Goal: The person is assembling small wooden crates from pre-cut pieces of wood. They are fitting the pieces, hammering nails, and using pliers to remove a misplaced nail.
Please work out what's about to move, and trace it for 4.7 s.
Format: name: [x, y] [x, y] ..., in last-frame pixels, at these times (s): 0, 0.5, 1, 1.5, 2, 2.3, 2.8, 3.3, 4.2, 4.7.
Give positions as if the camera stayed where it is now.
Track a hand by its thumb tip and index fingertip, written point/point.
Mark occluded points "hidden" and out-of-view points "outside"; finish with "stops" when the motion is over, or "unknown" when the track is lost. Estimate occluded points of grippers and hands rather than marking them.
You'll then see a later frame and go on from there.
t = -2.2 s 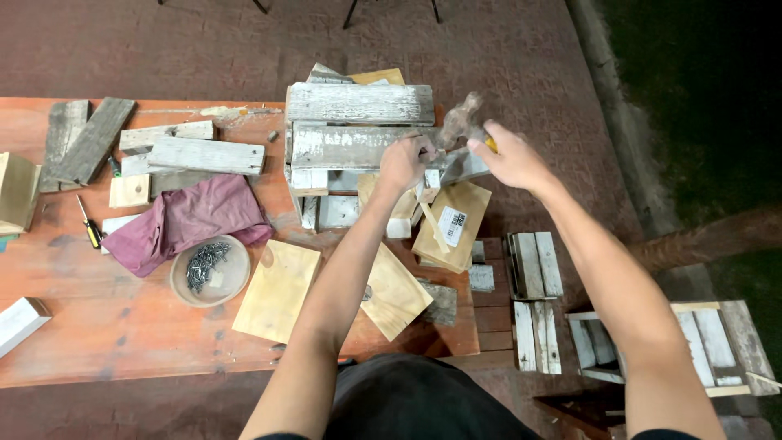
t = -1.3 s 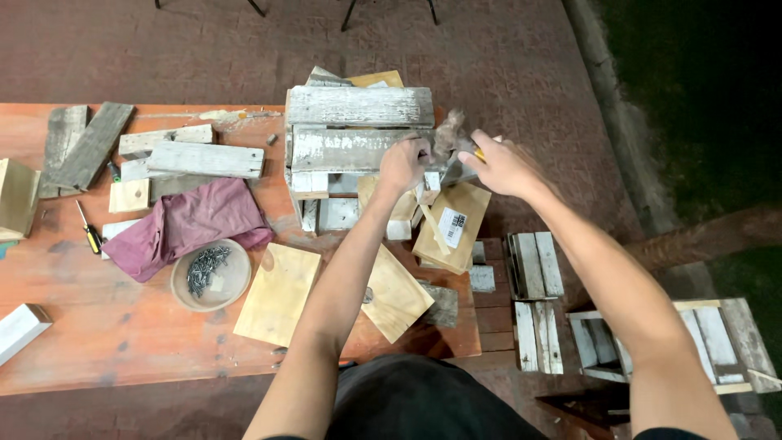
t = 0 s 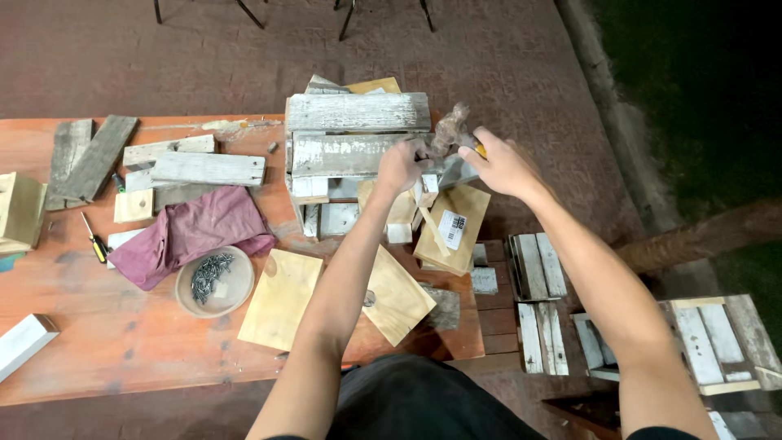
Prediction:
hammer with yellow handle: [474, 145] [475, 136] [477, 129] [466, 153] [481, 141] [474, 138] [473, 145] [459, 157] [467, 259] [474, 269]
left hand: [429, 164]/[427, 160] [435, 172]/[413, 129] [431, 180]/[411, 135] [431, 181]/[412, 135] [431, 180]/[413, 133] [430, 182]/[413, 135] [433, 182]/[418, 135] [437, 177]/[418, 132] [436, 173]/[437, 162] [425, 171]/[431, 162]
right hand: [462, 154]/[471, 146] [462, 144]/[471, 132] [460, 141]/[471, 125] [456, 159]/[465, 149] [465, 147]/[480, 131] [455, 145]/[473, 127] [462, 154]/[476, 134] [453, 169]/[463, 146] [449, 270]/[457, 274] [457, 268]/[465, 283]

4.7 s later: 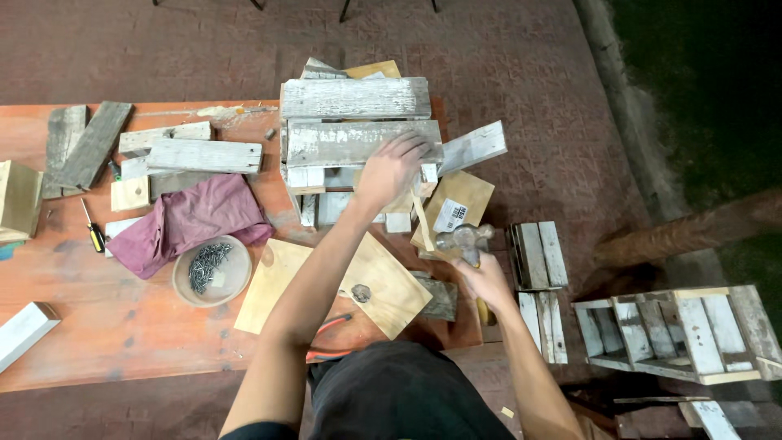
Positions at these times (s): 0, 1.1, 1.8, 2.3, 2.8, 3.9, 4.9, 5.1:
hammer with yellow handle: [472, 260] [417, 292] stops
white painted plank: [472, 148] [472, 148] [472, 148] [472, 148] [472, 148] [472, 148] [473, 126] [459, 103]
thin light wooden strip: [422, 220] [399, 205] [408, 207] [406, 197] [405, 210] [356, 244] [369, 242] [369, 242]
thick pine wood block: [393, 200] [393, 200] [381, 190] [376, 192] [356, 201] [324, 298] stops
left hand: [423, 160]/[429, 150] [402, 210]/[403, 213] [408, 210]/[402, 171] [382, 201]/[379, 175] [385, 211]/[380, 183] [321, 357]/[337, 335] [279, 137]/[261, 132] [304, 123]/[275, 116]
right hand: [455, 259]/[463, 275] [403, 296]/[409, 280] [429, 241]/[433, 246] [419, 220]/[411, 221] [435, 249]/[425, 252] [400, 237]/[409, 256] [490, 136]/[491, 138] [458, 130]/[457, 122]

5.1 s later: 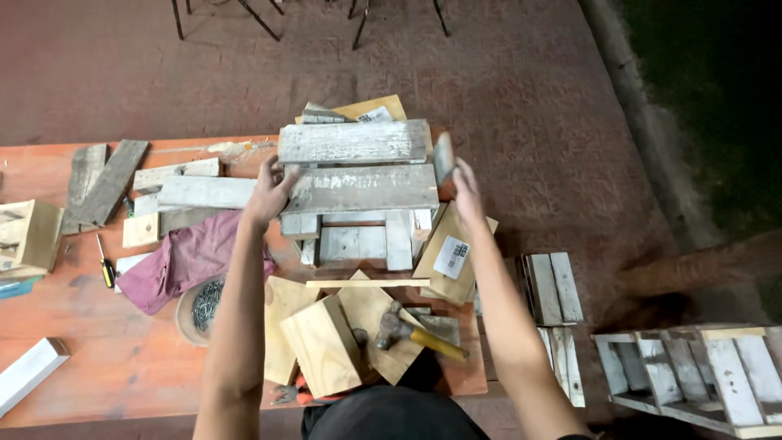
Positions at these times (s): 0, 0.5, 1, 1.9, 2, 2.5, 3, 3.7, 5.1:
weathered white wooden crate: [359, 191] [359, 190] [360, 190] [360, 187] [361, 186] [360, 187] [359, 188] [364, 183] [273, 175]
white painted plank: [444, 159] [431, 150] [432, 152] [493, 166] [494, 182] [459, 238] stops
left hand: [301, 165]/[276, 157] [311, 164]/[278, 158] [311, 162]/[281, 158] [312, 162]/[281, 159] [312, 160]/[281, 158] [312, 162]/[282, 159] [311, 161]/[283, 158] [310, 157]/[279, 151] [174, 173]/[184, 166]
right hand: [456, 169]/[456, 160] [439, 157]/[438, 156] [439, 171]/[439, 150] [533, 196]/[538, 193] [509, 218]/[524, 209] [451, 296]/[451, 298] [450, 243]/[438, 243] [416, 193]/[404, 199] [358, 189]/[358, 200]

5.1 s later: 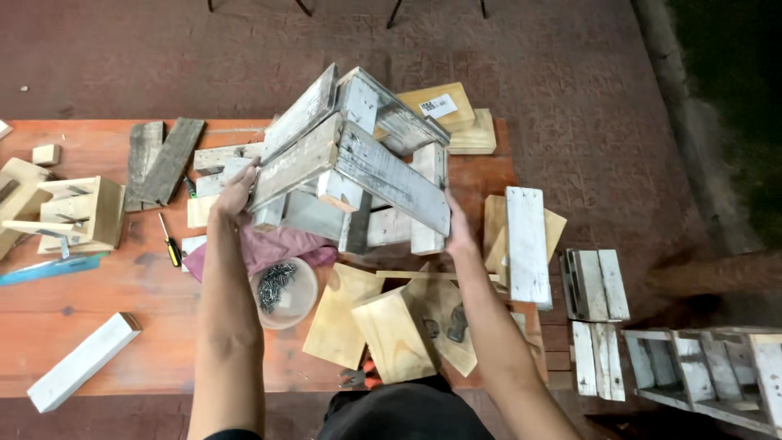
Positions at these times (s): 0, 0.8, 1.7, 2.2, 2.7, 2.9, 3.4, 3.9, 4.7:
weathered white wooden crate: [352, 165] [369, 164] [413, 179] [404, 180] [413, 179] stops
left hand: [247, 158]/[254, 151] [282, 188]/[288, 189] [333, 200]/[341, 188] [314, 137]/[320, 128] [326, 136]/[324, 118] [324, 136]/[322, 117] [326, 134]/[326, 116] [327, 133]/[329, 115] [358, 129]/[337, 127]
right hand: [437, 183]/[429, 193] [439, 159]/[437, 164] [479, 160]/[478, 167] [409, 133]/[425, 126] [378, 127]/[392, 131] [379, 127]/[393, 129] [381, 130]/[396, 131] [375, 130]/[394, 132] [428, 124]/[437, 124]

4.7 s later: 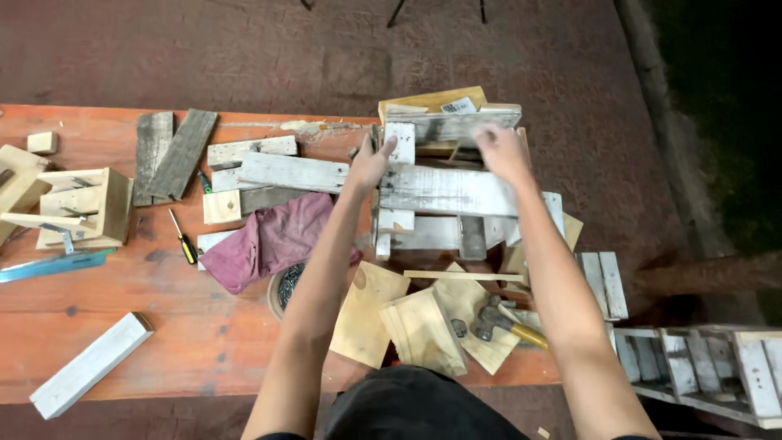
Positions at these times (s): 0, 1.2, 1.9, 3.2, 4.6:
left hand: [400, 132]/[371, 130] [369, 137]/[367, 126] [373, 144]/[371, 131] [411, 152]/[373, 132] [414, 156]/[370, 146]
right hand: [471, 130]/[475, 130] [402, 138]/[415, 133] [408, 138]/[421, 133] [407, 138]/[414, 143] [496, 152]/[525, 139]

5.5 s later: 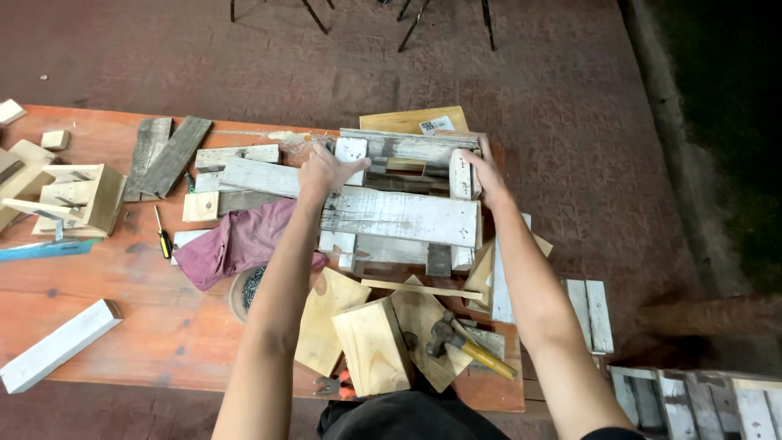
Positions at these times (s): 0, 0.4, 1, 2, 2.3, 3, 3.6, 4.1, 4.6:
white painted plank: [505, 271] [505, 271] [505, 271] [521, 258] [520, 269] [522, 186] [447, 144] [398, 195] [428, 259]
left hand: [372, 160]/[318, 152] [374, 153]/[328, 151] [371, 159]/[329, 154] [350, 142]/[331, 153] [346, 143]/[328, 149] [452, 207]/[456, 181] [409, 202]/[400, 148] [377, 192]/[396, 179] [372, 232]/[388, 215]
right hand: [456, 145]/[473, 129] [462, 145]/[477, 130] [483, 193]/[490, 179] [509, 268]/[527, 264] [506, 281]/[529, 270] [485, 212]/[526, 181] [470, 194]/[471, 178] [422, 239]/[414, 193] [434, 290]/[420, 253]

